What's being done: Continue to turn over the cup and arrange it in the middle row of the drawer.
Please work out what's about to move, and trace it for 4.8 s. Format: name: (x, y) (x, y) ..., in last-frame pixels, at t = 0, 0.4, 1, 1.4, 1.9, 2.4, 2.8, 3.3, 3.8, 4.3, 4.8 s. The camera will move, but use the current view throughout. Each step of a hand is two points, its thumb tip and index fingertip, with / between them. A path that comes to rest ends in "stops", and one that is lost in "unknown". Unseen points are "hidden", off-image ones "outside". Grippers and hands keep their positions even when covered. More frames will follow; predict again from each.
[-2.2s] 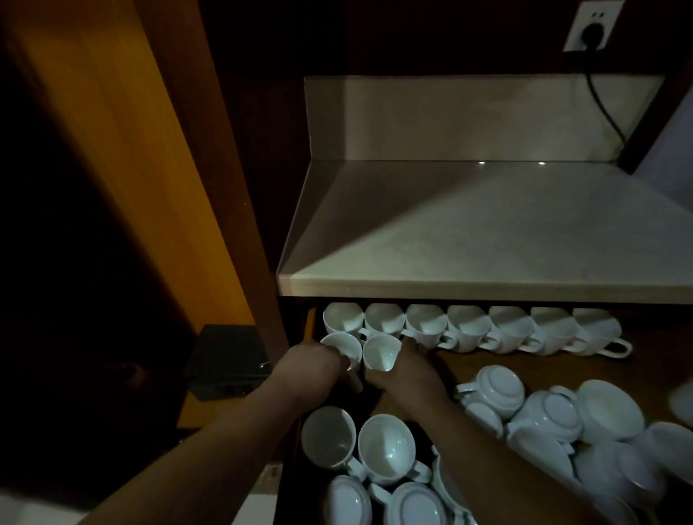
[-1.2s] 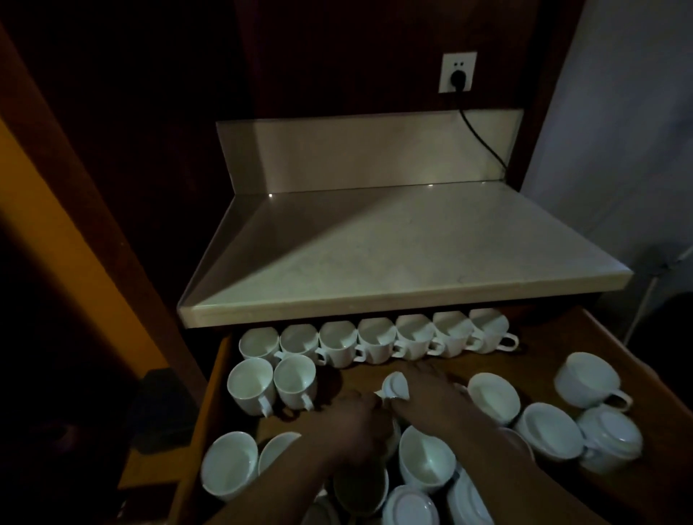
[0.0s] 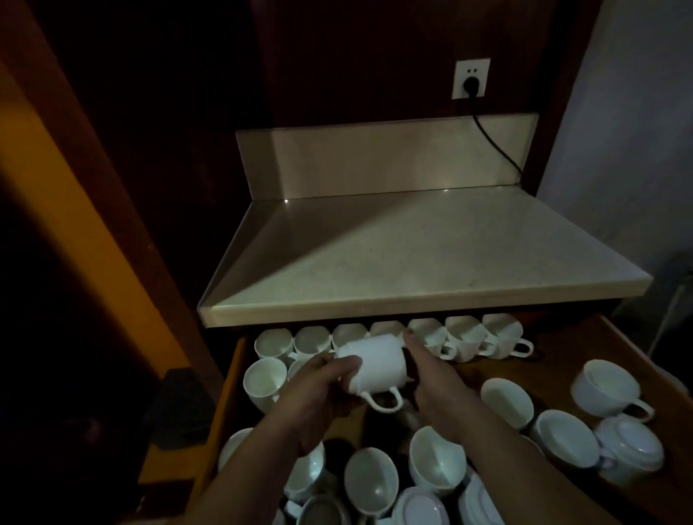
white ceramic mug: (374, 365) (369, 375) (355, 368) (358, 377) (378, 385) (363, 388) (354, 405) (354, 405) (355, 384) (354, 378) (352, 373)
white ceramic mug: hidden hidden hidden (415, 373) (434, 356) (424, 352) (403, 345) (391, 355) (402, 358) (398, 379) (390, 370)
left hand: (361, 365)/(355, 363) (386, 403)/(374, 360) (375, 387)/(343, 343) (371, 397)/(352, 345) (393, 418)/(381, 359) (368, 411)/(365, 350) (390, 369)/(390, 363) (397, 380)/(380, 332) (371, 415)/(362, 405) (358, 402)/(359, 394) (366, 391)/(364, 381)
right hand: (400, 338)/(385, 351) (349, 353)/(367, 353) (401, 385)/(409, 364) (409, 386)/(427, 352) (428, 356)/(437, 340) (424, 358)/(429, 340) (403, 362)/(408, 333) (380, 364)/(389, 331) (389, 357)/(413, 336) (381, 387)/(411, 365) (376, 377)/(402, 356)

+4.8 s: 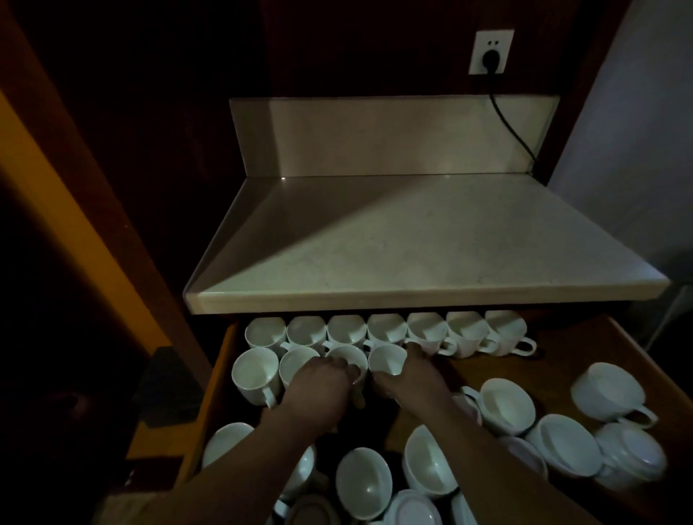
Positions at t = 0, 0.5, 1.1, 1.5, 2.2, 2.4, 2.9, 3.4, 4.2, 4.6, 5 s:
white ceramic mug: (466, 409) (500, 424) (477, 409) (527, 364) (537, 352) (516, 347) (498, 367) (472, 367) (460, 366) (450, 361) (449, 361)
white ceramic mug: (506, 406) (513, 407) (515, 385) (529, 400) (529, 400) (529, 400) (530, 387) (524, 384) (498, 374) (487, 363) (507, 362)
left hand: (362, 388)/(360, 377) (473, 412)/(464, 393) (479, 433)/(455, 406) (494, 356)/(465, 342) (527, 377)/(495, 343) (510, 375)/(480, 343) (500, 384)/(464, 356) (476, 382)/(445, 356) (453, 391)/(454, 385) (449, 388)/(451, 383) (497, 366)/(493, 354)
right hand: (373, 373)/(401, 351) (497, 409)/(482, 390) (502, 394)/(515, 365) (505, 337)/(500, 329) (478, 350)/(476, 335) (467, 349)/(466, 337) (510, 376)/(514, 355) (508, 399)/(511, 380) (489, 394)/(494, 377) (487, 386)/(480, 354) (535, 366)/(537, 360)

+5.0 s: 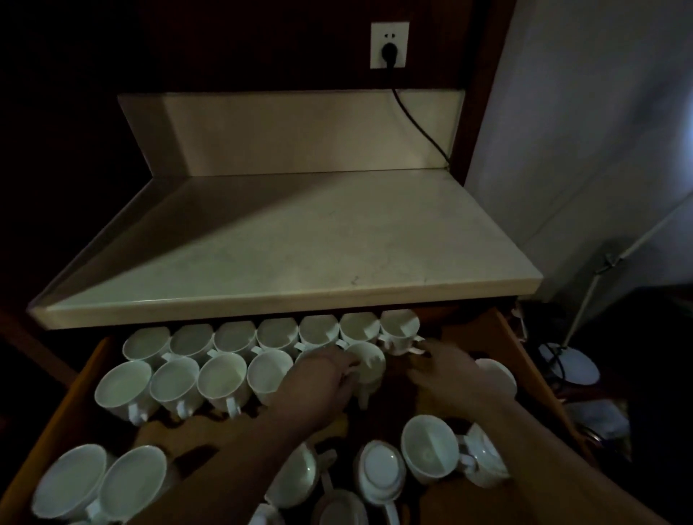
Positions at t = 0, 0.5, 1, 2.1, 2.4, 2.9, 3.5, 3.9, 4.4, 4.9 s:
white ceramic mug: (495, 379) (480, 387) (421, 370) (410, 368) stops
left hand: (358, 371)/(361, 359) (375, 385)/(374, 376) (360, 393)/(363, 386) (361, 397)/(369, 379) (355, 402)/(360, 397) (373, 387)/(372, 379) (382, 378)/(376, 370) (385, 375)/(379, 370) (391, 377)/(384, 369) (317, 398)/(317, 395)
right hand: (405, 368)/(409, 361) (481, 406)/(483, 357) (414, 390)/(430, 345) (430, 392)/(437, 376) (416, 391)/(426, 378) (420, 384)/(421, 374) (416, 378)/(418, 373) (420, 378)/(419, 370) (425, 375)/(420, 364) (415, 364)/(420, 358)

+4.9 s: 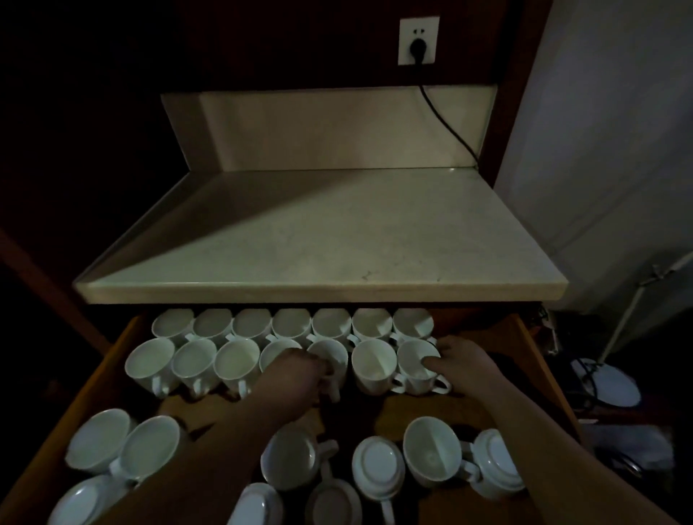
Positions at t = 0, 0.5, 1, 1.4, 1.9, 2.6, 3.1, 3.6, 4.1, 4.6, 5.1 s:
left hand: (323, 386)/(323, 384) (350, 377)/(342, 370) (285, 385)/(293, 362) (299, 370)/(303, 362) (240, 380)/(249, 370) (259, 375)/(257, 362) (182, 380)/(190, 381) (185, 369)/(192, 363) (143, 378)/(151, 368) (121, 398)/(142, 374) (109, 443)/(136, 415)
right hand: (423, 362)/(431, 357) (415, 376)/(427, 350) (346, 370)/(346, 351) (341, 376)/(338, 357) (323, 358)/(328, 338) (274, 371)/(281, 348) (244, 372)/(247, 354) (226, 365)/(237, 341) (193, 365)/(206, 345) (125, 417)/(144, 389) (118, 460)/(141, 431)

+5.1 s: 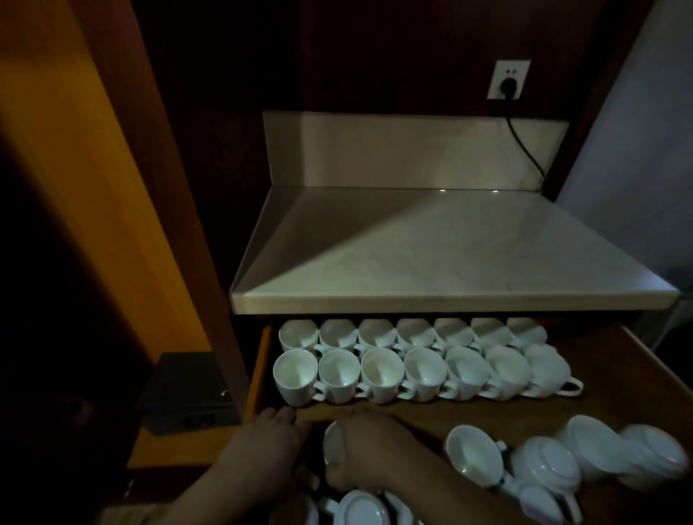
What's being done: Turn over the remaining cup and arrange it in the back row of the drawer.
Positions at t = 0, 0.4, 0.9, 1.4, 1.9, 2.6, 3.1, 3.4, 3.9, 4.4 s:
white ceramic mug: (338, 444) (302, 453) (291, 424) (291, 414) (292, 412) (298, 416) (298, 412) (291, 420) stops
white ceramic mug: (339, 446) (356, 440) (358, 442) (349, 427) (340, 414) stops
white ceramic mug: (423, 485) (423, 485) (423, 485) (423, 485) (423, 485) (423, 485) (423, 485) (423, 485) (389, 454) (384, 435)
left hand: (302, 454)/(310, 426) (317, 466)/(323, 419) (289, 442)/(305, 428) (285, 472)/(290, 467) (295, 444)/(297, 442) (280, 465)/(282, 459) (296, 461)/(306, 441) (386, 439)/(389, 413) (458, 467)/(441, 428) (459, 444)/(435, 419)
right hand: (331, 470)/(331, 441) (348, 460)/(359, 423) (353, 468)/(364, 400) (343, 453)/(359, 393) (321, 437)/(354, 391) (322, 437)/(358, 394) (327, 421)/(360, 386) (438, 404)/(452, 391) unknown

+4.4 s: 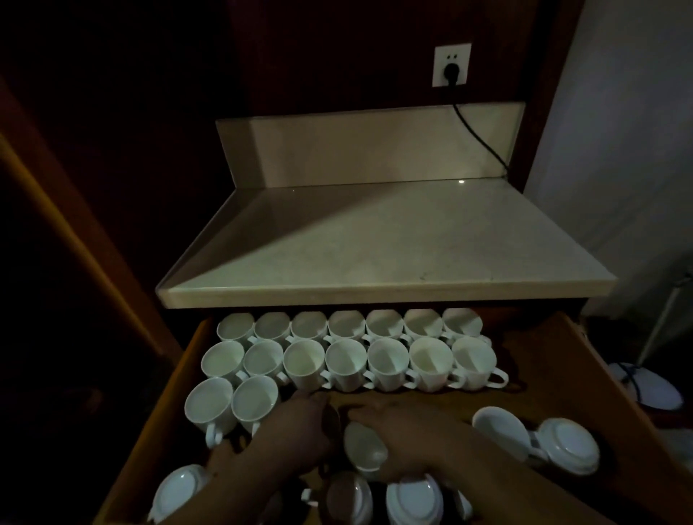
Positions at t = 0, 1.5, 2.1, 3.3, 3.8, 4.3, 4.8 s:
white ceramic mug: (324, 424) (299, 399) (300, 399) (307, 406) (307, 406) (307, 406) hidden
white ceramic mug: (367, 447) (345, 399) (344, 398) (360, 405) stops
white ceramic mug: (414, 501) (414, 501) (414, 501) hidden (422, 472) (427, 454) (365, 328)
white ceramic mug: (453, 455) (453, 455) (453, 455) hidden hidden (466, 437) (467, 340)
left hand: (347, 430)/(336, 407) (289, 450)/(290, 438) (299, 439)/(300, 434) unknown
right hand: (375, 427)/(380, 403) (337, 422)/(362, 386) (331, 421)/(367, 377) unknown

